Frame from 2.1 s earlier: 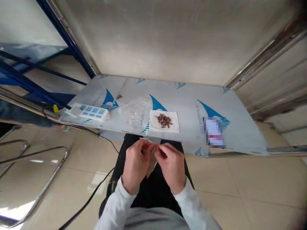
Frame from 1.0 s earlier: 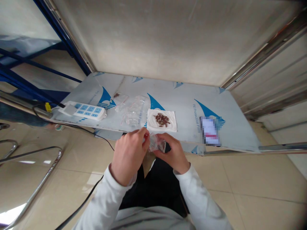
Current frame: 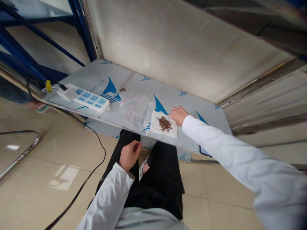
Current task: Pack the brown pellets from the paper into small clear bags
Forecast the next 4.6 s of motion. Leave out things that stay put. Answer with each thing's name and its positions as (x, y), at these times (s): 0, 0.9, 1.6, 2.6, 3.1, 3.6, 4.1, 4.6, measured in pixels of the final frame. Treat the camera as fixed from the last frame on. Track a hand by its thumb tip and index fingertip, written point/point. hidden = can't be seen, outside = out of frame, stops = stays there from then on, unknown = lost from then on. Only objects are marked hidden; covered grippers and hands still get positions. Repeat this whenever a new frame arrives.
small clear zip bag: (170, 116) (149, 108) hidden hidden hidden hidden hidden hidden
small clear zip bag: (125, 93) (125, 93) (127, 89) (167, 140) (166, 141) (165, 142) (167, 147) (170, 152)
left hand: (141, 144)/(141, 146) (142, 143)/(142, 146) (137, 142)/(139, 145) (173, 144)/(171, 143) (169, 141)/(167, 142) (170, 146)/(167, 145) (163, 145)/(163, 150) (161, 149)/(159, 153)
right hand: (175, 120)/(172, 118) (150, 118)/(149, 103) (131, 92)/(131, 91) (173, 151)/(171, 136) (172, 149)/(170, 142) (169, 149)/(164, 149) (167, 159)/(177, 137) (164, 161)/(164, 142)

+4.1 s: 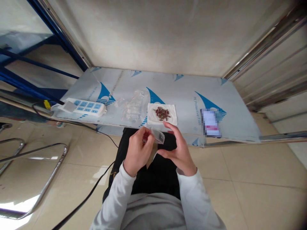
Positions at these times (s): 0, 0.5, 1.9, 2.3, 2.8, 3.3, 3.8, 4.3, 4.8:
small clear zip bag: (157, 136) (160, 140) (157, 99) (131, 105) hidden hidden hidden hidden hidden
small clear zip bag: hidden hidden hidden hidden hidden hidden (108, 100) (158, 133) (161, 135)
left hand: (151, 135)/(152, 139) (150, 139)/(149, 143) (142, 134)/(144, 140) (128, 118)/(125, 112) (131, 111)/(127, 102) (120, 104)/(113, 99) (121, 104)/(120, 104) (161, 136)/(159, 131) (165, 145)/(158, 128)
right hand: (156, 147)/(164, 124) (153, 150)/(152, 131) (159, 108)/(160, 100) (130, 108)/(134, 99) (131, 103)/(134, 93) (155, 154)/(152, 146) (156, 149)/(152, 145) (162, 127)/(157, 129) (166, 135)/(166, 136)

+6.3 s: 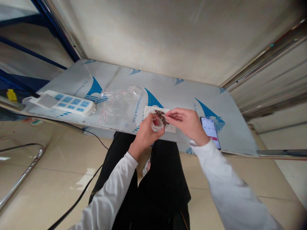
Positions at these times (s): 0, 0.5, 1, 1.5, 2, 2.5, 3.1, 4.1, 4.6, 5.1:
small clear zip bag: (157, 125) (156, 128) (150, 127) (152, 129) (149, 126) (150, 126) (151, 127) (157, 127) (161, 126) (164, 133)
left hand: (162, 128)/(158, 121) (163, 128)/(158, 122) (156, 126)/(150, 121) (161, 130)/(156, 123) (155, 127)/(150, 121) (156, 127)/(150, 122) (161, 133)/(153, 121) (153, 118)/(153, 119) (153, 123)/(155, 122) (159, 134)/(158, 134)
right hand: (165, 118)/(163, 116) (157, 122)/(154, 123) (165, 124)/(162, 122) (151, 126)/(151, 125) (164, 126)/(162, 124) (163, 121)/(162, 121) (153, 132)/(154, 131) (171, 123)/(164, 122) (171, 126)/(169, 121) (165, 130)/(164, 128)

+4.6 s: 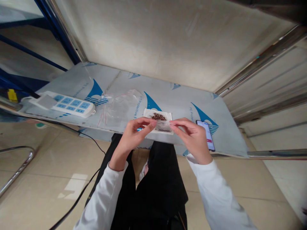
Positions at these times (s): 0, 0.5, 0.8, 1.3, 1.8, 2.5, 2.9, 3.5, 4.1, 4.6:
small clear zip bag: (163, 127) (165, 134) (170, 142) (171, 141) (174, 140) (167, 129) (163, 127) (164, 131) stops
left hand: (155, 124)/(157, 124) (161, 135)/(160, 135) (159, 142)/(160, 143) (164, 138)/(161, 137) (168, 141)/(163, 144) (162, 121)/(160, 125) (156, 120)/(155, 122) (163, 124)/(162, 125) (148, 117)/(152, 132) (162, 127)/(163, 122)
right hand: (171, 127)/(170, 123) (167, 132)/(165, 129) (167, 135)/(166, 137) (168, 133)/(166, 134) (172, 130)/(170, 132) (179, 122)/(174, 129) (169, 127)/(165, 121) (165, 126)/(166, 123) (175, 126)/(174, 125) (173, 126)/(172, 125)

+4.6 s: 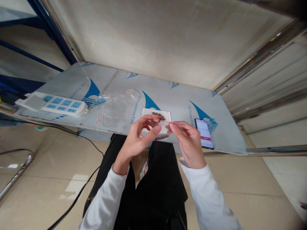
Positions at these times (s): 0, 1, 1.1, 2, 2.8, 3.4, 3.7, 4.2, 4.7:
small clear zip bag: (163, 131) (163, 134) (164, 135) (184, 122) (170, 121) (178, 119) stops
small clear zip bag: hidden hidden hidden hidden (96, 116) (140, 137) (147, 151) (150, 156) (152, 156)
left hand: (159, 126)/(160, 121) (167, 131)/(166, 129) (169, 132)/(169, 132) (120, 120)/(118, 118) (100, 114)/(99, 112) (140, 141)/(136, 134) (148, 156)/(151, 136) (153, 157)/(153, 145) (156, 159)/(155, 145)
right hand: (171, 126)/(170, 124) (171, 133)/(171, 133) (170, 133)/(170, 133) (188, 116)/(190, 115) (166, 118)/(165, 115) (140, 131)/(139, 133) (149, 149)/(151, 160) (153, 153)/(151, 148) (154, 160)/(149, 152)

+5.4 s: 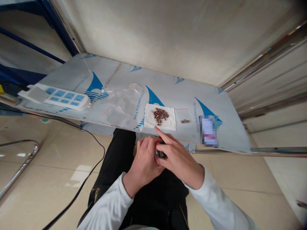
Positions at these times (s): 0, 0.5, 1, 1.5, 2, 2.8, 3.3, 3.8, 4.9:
small clear zip bag: (159, 154) (147, 149) (155, 129) (157, 130) (150, 132) (154, 133) (151, 133) (152, 135) (164, 141)
left hand: (161, 158)/(162, 145) (154, 148)/(150, 144) (160, 130)/(158, 125) (163, 130)/(159, 126) (159, 132)/(153, 129) (161, 135)/(158, 130) (160, 133)/(154, 129) (160, 134)/(155, 131) (158, 132)/(156, 134)
right hand: (158, 157)/(157, 159) (165, 120)/(163, 116) (167, 115)/(166, 112) (164, 126)/(160, 125) (168, 116)/(164, 114) (157, 137)/(151, 132) (169, 116)/(167, 114) (162, 119)/(161, 119) (173, 139)/(170, 135)

